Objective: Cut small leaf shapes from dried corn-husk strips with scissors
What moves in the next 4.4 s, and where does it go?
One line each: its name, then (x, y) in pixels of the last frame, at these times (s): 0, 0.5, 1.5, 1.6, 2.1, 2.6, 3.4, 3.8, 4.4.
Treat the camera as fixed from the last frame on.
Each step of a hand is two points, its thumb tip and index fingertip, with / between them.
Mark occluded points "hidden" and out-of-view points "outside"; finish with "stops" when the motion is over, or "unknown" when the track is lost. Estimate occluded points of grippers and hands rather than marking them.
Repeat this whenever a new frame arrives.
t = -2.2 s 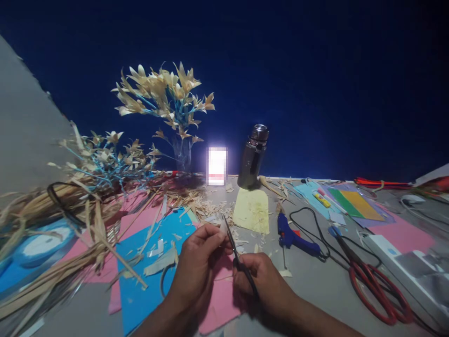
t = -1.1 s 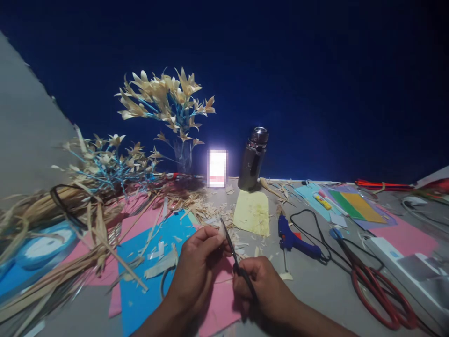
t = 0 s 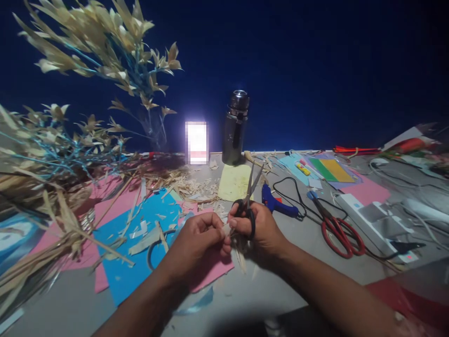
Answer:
black-handled scissors: (246, 204) (250, 200) (237, 205) (226, 220) (220, 229) (220, 229) (220, 229) (223, 225) (219, 230)
small corn-husk leaf piece: (227, 228) (226, 223) (221, 225) (214, 215) (205, 209) (205, 208) (208, 211) (208, 210) (206, 207)
left hand: (229, 234)/(222, 237) (225, 228)/(220, 232) (220, 213)/(213, 220) (214, 209)/(208, 215) (210, 209)/(205, 217) (212, 211)/(206, 217) (214, 215)/(206, 220) (214, 216)/(206, 222) (210, 209)/(202, 215)
right hand: (227, 221)/(232, 214) (232, 212)/(235, 211) (230, 216)/(229, 230) (224, 227)/(224, 247) (211, 249)/(224, 257) (208, 251)/(223, 255) (209, 251)/(223, 260) (212, 245)/(222, 248) (209, 250)/(222, 254)

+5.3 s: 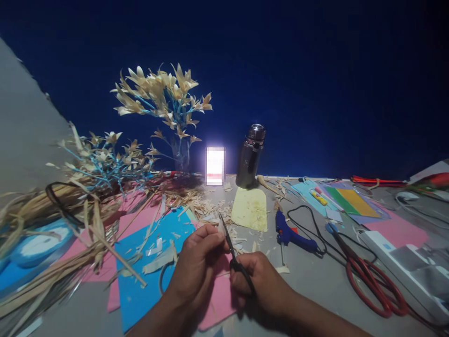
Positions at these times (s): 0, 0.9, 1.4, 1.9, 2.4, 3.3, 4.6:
black-handled scissors: (234, 257) (264, 232) (262, 233) (261, 234) (263, 230) (235, 256) (235, 256)
small corn-husk leaf piece: (222, 231) (245, 251) (243, 258) (241, 253) (244, 255) (227, 226) (226, 229)
left hand: (227, 236)/(220, 243) (248, 253)/(242, 256) (244, 249)/(236, 257) (238, 241)/(237, 251) (245, 253)/(238, 261) (231, 232)/(226, 235) (227, 231)/(224, 237)
right hand: (227, 285)/(234, 293) (241, 252)/(248, 241) (242, 258)/(247, 249) (241, 261)/(247, 247) (244, 251)/(248, 243) (224, 276)/(229, 282) (228, 270)/(231, 294)

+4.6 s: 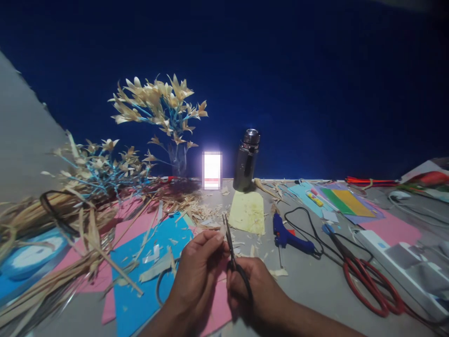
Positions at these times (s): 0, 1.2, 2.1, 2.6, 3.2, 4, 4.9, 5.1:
black-handled scissors: (233, 259) (258, 239) (238, 266) (238, 269) (256, 241) (260, 246) (263, 231) (261, 228)
small corn-husk leaf piece: (223, 233) (237, 250) (216, 238) (215, 240) (233, 257) (240, 268) (243, 256) (247, 260)
left hand: (225, 235)/(222, 241) (237, 249)/(231, 250) (224, 243)/(219, 247) (223, 246)/(220, 246) (234, 254)/(228, 257) (239, 263)/(235, 265) (242, 247)/(235, 252) (252, 256)/(241, 260)
right hand: (226, 274)/(230, 299) (238, 259)/(245, 253) (232, 295)/(246, 305) (234, 300)/(249, 309) (236, 270)/(241, 257) (241, 281)/(246, 259) (242, 247)/(246, 242) (243, 253)/(247, 241)

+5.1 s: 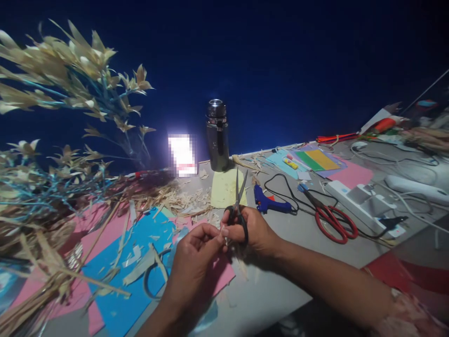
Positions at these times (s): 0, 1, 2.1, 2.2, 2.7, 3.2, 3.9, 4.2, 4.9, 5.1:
black-handled scissors: (236, 206) (227, 215) (230, 207) (230, 205) (229, 208) (213, 244) (227, 221) (224, 217) (217, 239) (216, 237)
small corn-husk leaf piece: (225, 240) (210, 231) (196, 174) (197, 169) hidden hidden hidden hidden hidden hidden
wide dried corn-husk strip: (140, 268) (140, 268) (140, 268) (140, 268) (140, 268) (140, 268) (148, 266) (150, 247) (193, 225) (192, 223)
left hand: (229, 235)/(220, 241) (208, 224)/(203, 229) (201, 176)/(197, 180) (203, 172)/(200, 175) (185, 182)/(180, 202) (214, 243)/(231, 251) (132, 276)/(138, 271) (142, 245)/(142, 259) (197, 218)/(186, 218) (197, 217)/(187, 218)
right hand: (219, 235)/(225, 221) (229, 226)/(220, 239) (219, 219)/(224, 233) (220, 218)/(224, 230) (219, 224)/(224, 231) (209, 279)/(216, 281) (225, 251)/(223, 249) (221, 243)/(217, 241) (217, 265)/(222, 256) (215, 262)/(221, 256)

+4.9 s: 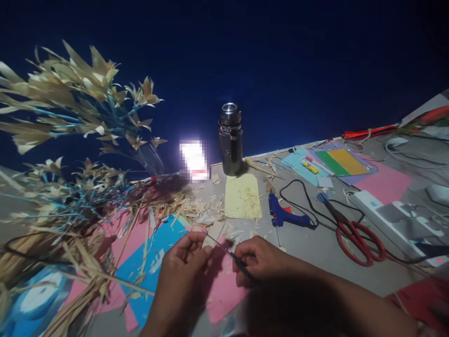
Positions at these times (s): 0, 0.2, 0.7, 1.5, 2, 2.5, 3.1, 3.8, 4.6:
black-handled scissors: (234, 257) (233, 255) (231, 262) (250, 219) (247, 226) (247, 221) (250, 216) (248, 228) (241, 234)
wide dried corn-husk strip: (210, 240) (209, 237) (190, 246) (160, 260) stops
short rectangular corn-husk piece: hidden hidden (212, 240) (234, 234) (240, 239) (241, 237) (237, 235) (239, 237) (239, 246)
left hand: (216, 244)/(205, 239) (216, 244)/(205, 240) (203, 228)/(203, 242) (235, 235)/(227, 234) (245, 239)/(235, 242) (251, 242)/(242, 241) (244, 239)/(234, 240) (244, 241)/(235, 242) (234, 247)/(234, 255)
right hand: (236, 288)/(239, 276) (234, 285)/(239, 276) (233, 294)/(247, 279) (238, 249)/(237, 228) (241, 248)/(242, 230) (243, 246)/(242, 231) (241, 237)/(245, 230) (240, 252)/(242, 234) (242, 255)/(245, 245)

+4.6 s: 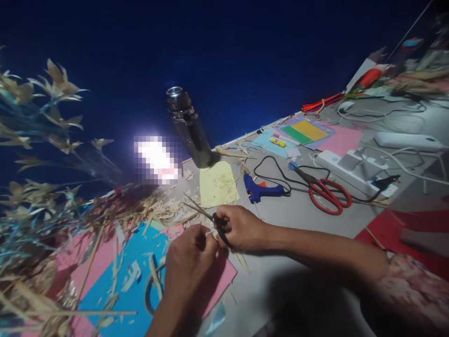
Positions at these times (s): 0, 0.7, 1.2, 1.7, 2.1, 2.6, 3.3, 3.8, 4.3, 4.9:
black-handled scissors: (214, 220) (216, 214) (214, 217) (215, 213) (222, 204) (226, 200) (221, 206) (218, 212) (219, 210) (230, 192)
short rectangular corn-husk piece: (213, 233) (212, 231) (213, 231) (214, 230) (217, 227) (217, 222) (216, 234) (213, 233) (213, 229) (219, 211)
left hand: (208, 236)/(209, 244) (205, 231)/(207, 231) (213, 234)/(214, 243) (214, 230)/(214, 241) (199, 225)/(197, 236) (204, 223)/(197, 225) (215, 230)/(213, 236) (216, 231)/(215, 238) (212, 229)/(213, 236) (174, 219)/(173, 221)
right hand: (217, 242)/(219, 230) (218, 234)/(219, 226) (215, 236)/(218, 226) (216, 236)/(219, 225) (218, 229)/(217, 218) (214, 221)/(219, 210) (215, 230)/(216, 218) (215, 236)/(216, 224) (216, 232)/(217, 221) (214, 210)/(221, 202)

